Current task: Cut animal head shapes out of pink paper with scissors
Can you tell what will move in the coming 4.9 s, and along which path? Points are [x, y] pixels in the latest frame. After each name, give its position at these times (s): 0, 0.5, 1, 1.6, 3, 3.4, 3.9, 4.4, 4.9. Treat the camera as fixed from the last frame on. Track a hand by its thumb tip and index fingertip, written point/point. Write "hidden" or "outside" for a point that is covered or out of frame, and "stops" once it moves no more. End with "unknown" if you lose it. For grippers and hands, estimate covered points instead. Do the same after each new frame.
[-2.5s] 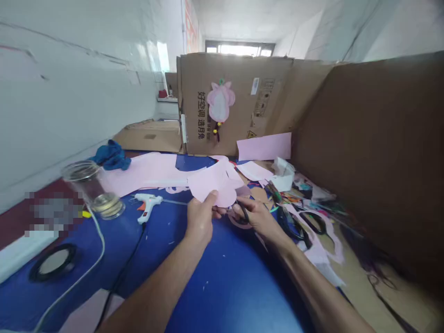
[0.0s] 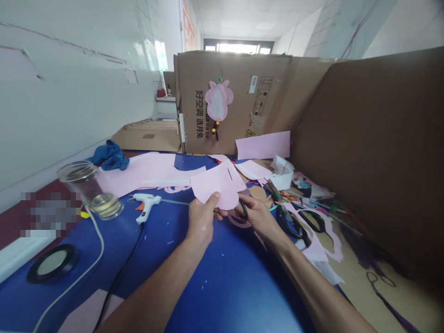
pink paper animal head cutout: [216, 185] [218, 186] [218, 186] [214, 184] [212, 184] [215, 185] [216, 186] [212, 184] [207, 180]
left hand: [222, 192]/[219, 192] [222, 192]/[220, 192] [222, 193]/[220, 193] [218, 190]/[215, 191] [214, 188]/[212, 189] [218, 190]/[216, 192] [220, 190]/[217, 193] [215, 188]/[212, 189] [208, 182]/[205, 181]
right hand: [231, 204]/[225, 202] [231, 203]/[226, 205] [232, 203]/[229, 204] [234, 201]/[234, 209] [233, 202]/[228, 202] [233, 200]/[230, 203] [235, 199]/[232, 204] [234, 202]/[237, 209] [233, 203]/[228, 198]

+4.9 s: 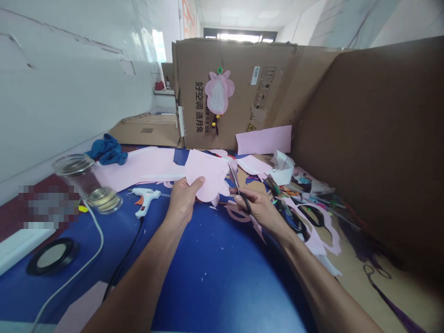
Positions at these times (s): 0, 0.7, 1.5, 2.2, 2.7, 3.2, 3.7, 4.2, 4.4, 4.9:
pink paper animal head cutout: [207, 174] [207, 174] [201, 173] [201, 172] [206, 178] [206, 176] [208, 176] [202, 178] [200, 176] [198, 169]
black-handled scissors: [239, 190] [239, 189] [237, 193] [234, 196] [235, 197] [234, 194] [235, 191] [230, 196] [229, 197] [229, 191]
left hand: [207, 177]/[205, 175] [206, 177]/[204, 173] [199, 174]/[197, 172] [199, 173]/[198, 172] [202, 177]/[209, 179] [203, 177]/[207, 177] [215, 186]/[209, 180] [213, 183]/[210, 180] [212, 183]/[210, 182] [212, 182]/[212, 183]
right hand: [233, 197]/[227, 193] [233, 199]/[228, 193] [234, 204]/[228, 199] [231, 203]/[226, 201] [230, 201]/[225, 199] [228, 199]/[226, 203] [229, 198]/[224, 198] [223, 201]/[220, 204] [223, 202]/[218, 205] [222, 200]/[217, 195]

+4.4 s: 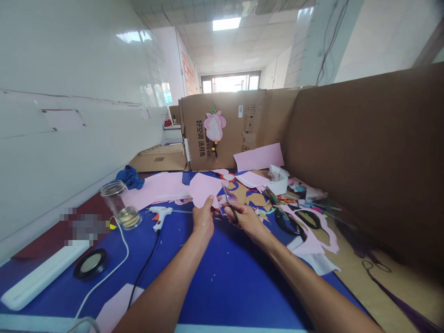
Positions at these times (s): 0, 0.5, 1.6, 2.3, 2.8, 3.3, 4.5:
black-handled scissors: [229, 204] [229, 200] [235, 203] [237, 200] stops
left hand: [215, 195]/[214, 195] [215, 193]/[215, 195] [222, 196]/[223, 197] stops
right hand: [224, 208]/[222, 213] [223, 207]/[220, 205] [230, 209]/[225, 208] [233, 207]/[228, 207] [233, 205]/[228, 209] [233, 206]/[229, 212] [236, 207]/[231, 205]

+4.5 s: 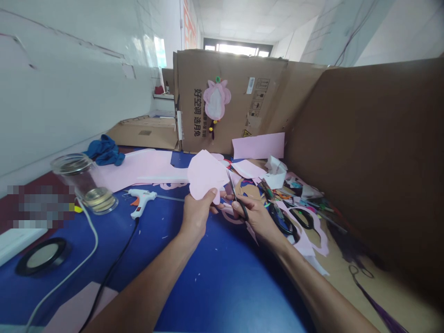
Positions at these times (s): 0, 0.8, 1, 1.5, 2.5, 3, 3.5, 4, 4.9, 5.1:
black-handled scissors: [235, 196] [237, 196] [237, 195] [237, 196] [236, 204] [233, 207] stops
left hand: [218, 190]/[218, 189] [219, 189]/[220, 189] [220, 190]/[221, 190] [218, 189]/[218, 189] [211, 192]/[210, 191] [207, 198]/[206, 197] [208, 189]/[209, 187] stops
right hand: [232, 203]/[225, 198] [233, 202]/[227, 197] [234, 202]/[227, 197] [233, 202]/[226, 198] [232, 212]/[227, 207] [232, 219]/[226, 216] [230, 215]/[225, 215] [229, 215]/[226, 216] [230, 217]/[227, 220] [230, 218]/[227, 222]

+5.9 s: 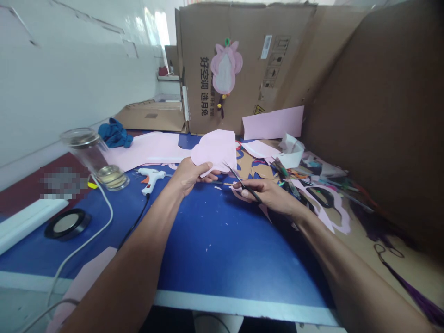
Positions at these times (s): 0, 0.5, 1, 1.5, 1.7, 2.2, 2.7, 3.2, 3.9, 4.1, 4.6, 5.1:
pink paper animal head cutout: [215, 151] [215, 150] [215, 150] [216, 151] [216, 152] [215, 152] [214, 152] [214, 152] [218, 152] [219, 152] [218, 154] [214, 166]
right hand: [240, 192]/[232, 192] [240, 191]/[233, 192] [240, 192]/[233, 194] [240, 193]/[234, 195] [240, 194]/[232, 194] [239, 194]/[232, 195] [240, 194]/[234, 196] [239, 193]/[233, 196] [241, 190]/[233, 193] [240, 189]/[234, 193] [241, 190]/[236, 196] [245, 201]/[235, 199]

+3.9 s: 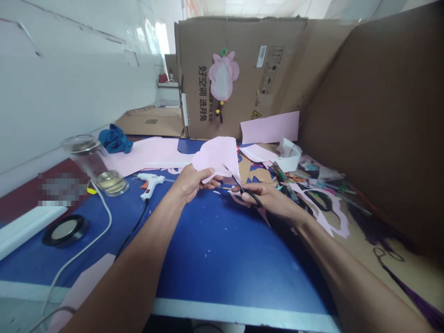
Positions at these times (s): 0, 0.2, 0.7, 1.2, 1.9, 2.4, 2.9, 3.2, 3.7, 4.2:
pink paper animal head cutout: [217, 157] [218, 157] [216, 159] [213, 171] [212, 171] [216, 168] [220, 164] [222, 165] [226, 167] [227, 167]
black-handled scissors: [240, 186] [241, 186] [242, 186] [241, 192] [241, 191] [243, 187] [244, 180] stops
left hand: [216, 171]/[217, 171] [216, 171]/[218, 170] [217, 172]/[219, 170] [207, 165]/[207, 167] [211, 174]/[210, 174] [211, 168]/[211, 170] [214, 164]/[214, 164] [217, 165]/[218, 166] [223, 167]/[223, 168] [225, 168]/[226, 169]
right hand: [240, 195]/[232, 197] [239, 194]/[233, 197] [240, 194]/[236, 200] [244, 206]/[235, 204] [247, 205]/[235, 202] [245, 198]/[235, 196] [242, 188]/[235, 187] [243, 185]/[251, 197] stops

